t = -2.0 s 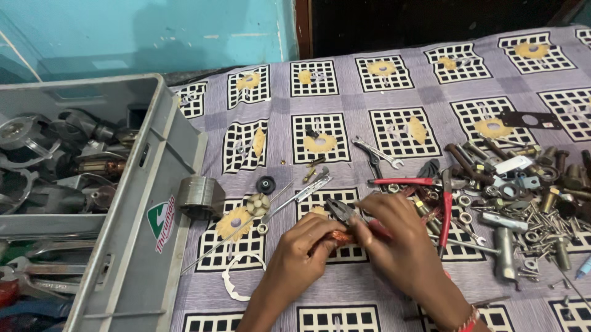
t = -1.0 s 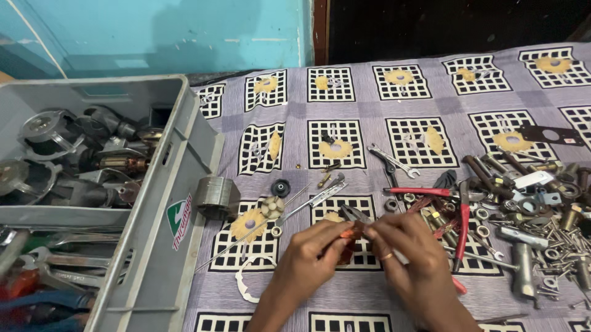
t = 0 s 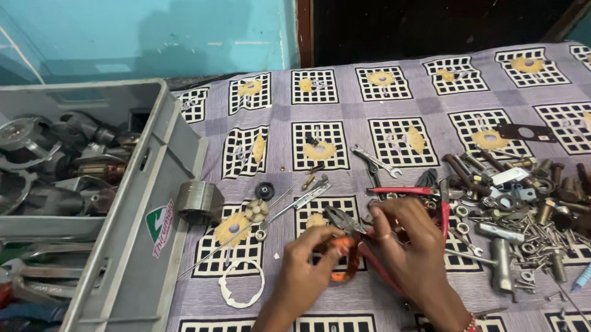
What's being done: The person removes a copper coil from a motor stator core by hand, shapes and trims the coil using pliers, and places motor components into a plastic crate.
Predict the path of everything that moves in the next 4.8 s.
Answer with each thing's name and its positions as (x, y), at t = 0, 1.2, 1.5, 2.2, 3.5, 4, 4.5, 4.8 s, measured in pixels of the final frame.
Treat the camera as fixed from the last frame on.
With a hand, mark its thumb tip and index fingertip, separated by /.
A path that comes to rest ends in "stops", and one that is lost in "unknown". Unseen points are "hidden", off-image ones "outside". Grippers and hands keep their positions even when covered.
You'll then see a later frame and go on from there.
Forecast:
copper wire coil: (344, 259) (366, 256) (371, 262) (330, 248) (323, 249) (324, 252) (299, 226) (295, 224)
left hand: (342, 253)/(343, 240) (349, 269)/(362, 256) (350, 274)/(367, 263) (329, 240)/(335, 224) (313, 226)/(323, 236) (314, 227)/(321, 232) (290, 213)/(297, 205) (300, 217)/(297, 202)
right hand: (368, 221)/(374, 211) (373, 228)/(366, 213) (356, 235)/(354, 233) (334, 256)/(339, 236) (345, 269)/(339, 254) (354, 252)/(350, 236) (390, 254)/(395, 235) (393, 298)/(395, 249)

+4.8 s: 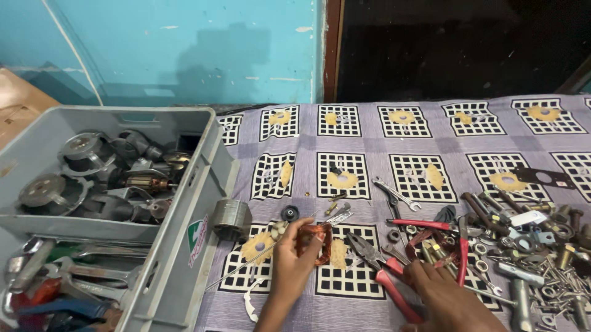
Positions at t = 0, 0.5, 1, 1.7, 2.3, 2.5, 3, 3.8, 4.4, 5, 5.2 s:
copper wire coil: (315, 243) (323, 245) (334, 255) (348, 249) (349, 253) (352, 252) (353, 252) (352, 254) (347, 252) (348, 252) (352, 262)
large red-handled combination pliers: (384, 267) (386, 265) (411, 285) (451, 314) (407, 295) (404, 283) (397, 287) (384, 285) (383, 283) (381, 284) (379, 291)
left hand: (320, 236)/(318, 223) (313, 245)/(307, 214) (324, 253)/(327, 223) (347, 256)/(354, 237) (346, 261)/(359, 246) (349, 260)/(363, 243) (348, 262)/(356, 235) (349, 268)/(362, 235) (348, 263)/(352, 229) (347, 264)/(355, 233) (350, 272)/(366, 251)
right hand: (407, 325)/(409, 276) (417, 326)/(422, 291) outside/(455, 318) outside/(412, 309) (437, 330)/(422, 292) (439, 320)/(421, 285) (427, 329)/(407, 289) outside/(394, 288) outside/(395, 283) outside/(391, 284) outside/(391, 297)

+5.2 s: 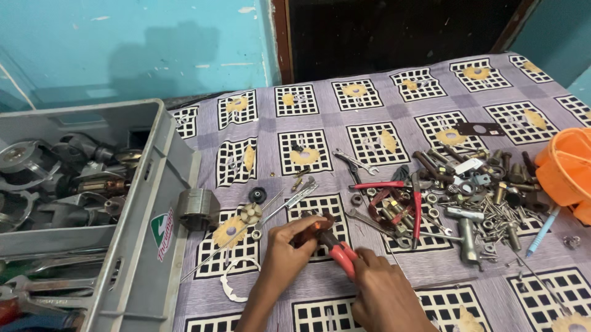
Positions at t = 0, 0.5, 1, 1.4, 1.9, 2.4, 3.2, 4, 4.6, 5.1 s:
copper wire coil: (314, 229) (318, 227) (318, 228) (318, 230) (318, 227) (318, 226) (293, 219) (318, 226) (321, 230) (327, 234)
large red-handled combination pliers: (339, 250) (337, 252) (340, 251) (338, 255) (344, 250) (348, 252) (371, 258) (397, 267) stops
left hand: (313, 238)/(325, 216) (313, 240)/(326, 213) (312, 236)/(321, 199) (310, 239)/(293, 181) (314, 238)/(290, 185) (314, 234)/(299, 190) (289, 215)/(290, 204) (320, 232)/(315, 216) (312, 222)/(316, 216) (312, 225)/(314, 219)
right hand: (368, 299)/(354, 256) (358, 301)/(342, 258) (362, 301)/(344, 250) (354, 308)/(342, 252) (362, 294)/(356, 264) (369, 294)/(369, 274) (410, 295)/(372, 252) (324, 228)/(324, 215) (321, 235)/(319, 223) (387, 197)/(384, 191)

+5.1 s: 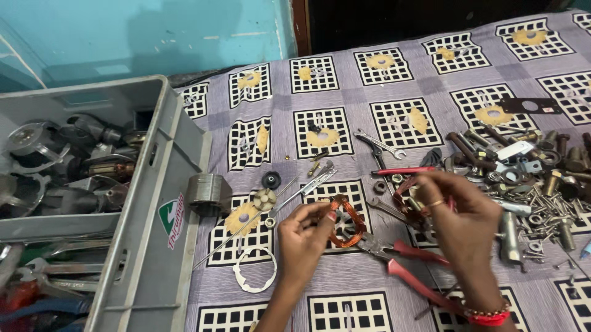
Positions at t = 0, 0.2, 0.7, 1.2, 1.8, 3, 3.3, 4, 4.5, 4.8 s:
copper wire coil: (346, 224) (346, 224) (349, 237) (348, 234) (345, 234) (341, 230) (330, 226) (276, 211) (274, 217) (276, 217)
left hand: (330, 215)/(332, 208) (331, 221)/(332, 207) (333, 233)/(339, 212) (336, 227)/(346, 210) (335, 226)/(339, 206) (331, 227)/(335, 205) (314, 210)/(334, 214) (270, 193)/(272, 198) (269, 192)/(271, 200) (275, 195)/(272, 203)
right hand: (419, 187)/(415, 179) (447, 184)/(467, 165) (360, 225)/(347, 204) (359, 221)/(355, 202) (358, 222)/(360, 206) (355, 229)/(359, 210) (349, 235)/(367, 204) (469, 218)/(453, 202) (570, 199)/(568, 179) (573, 198)/(568, 183)

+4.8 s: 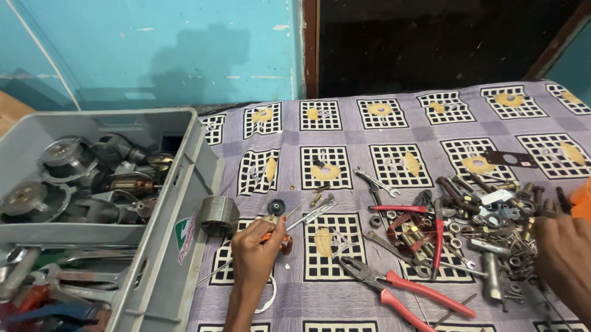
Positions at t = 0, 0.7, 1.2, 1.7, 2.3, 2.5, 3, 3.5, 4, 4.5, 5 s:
copper wire coil: (280, 242) (290, 237) (300, 239) (293, 246) (284, 251) (284, 248) (278, 246) (273, 244) stops
large red-handled combination pliers: (388, 287) (388, 287) (388, 287) (388, 287) (388, 287) (388, 287) (388, 287) (383, 285) (385, 287) (389, 260) (369, 231)
left hand: (280, 222)/(276, 228) (297, 235)/(293, 229) (303, 243)/(304, 230) (315, 243)/(302, 248) (305, 241)/(291, 252) (305, 239)/(292, 250) (298, 232)/(298, 227) (292, 231)/(288, 231) (289, 228)/(285, 230) (285, 223)/(283, 232) (279, 218)/(279, 228)

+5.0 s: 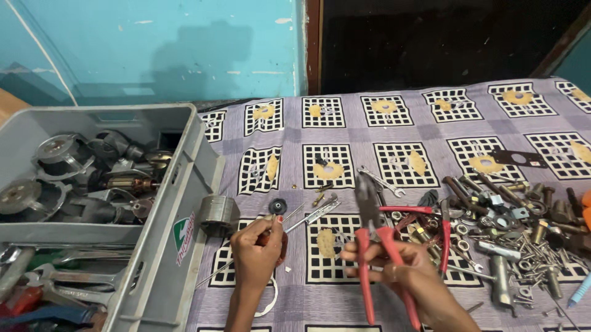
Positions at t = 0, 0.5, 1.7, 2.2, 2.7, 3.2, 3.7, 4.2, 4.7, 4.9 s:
copper wire coil: (274, 243) (276, 246) (285, 258) (243, 250) (244, 251) (265, 241) (261, 244) (258, 246) (255, 249) (255, 252)
large red-handled combination pliers: (374, 235) (351, 266) (362, 268) (362, 268) (362, 268) (362, 268) (362, 268) (362, 268) (366, 261) (371, 267)
left hand: (279, 220)/(279, 231) (277, 219)/(278, 224) (299, 243)/(296, 260) (229, 219)/(235, 238) (226, 218)/(236, 233) (259, 220)/(262, 226) (255, 219)/(254, 219) (268, 223)/(264, 216) (310, 235)/(308, 229) (312, 237)/(310, 232)
right hand: (389, 275)/(367, 258) (365, 293)/(356, 288) (361, 271)/(354, 253) (517, 212)/(507, 206) (510, 205)/(511, 202) (407, 231)/(392, 222) (381, 246)/(375, 237) (407, 261)/(418, 244) (391, 298)/(393, 281) (403, 302)/(399, 300)

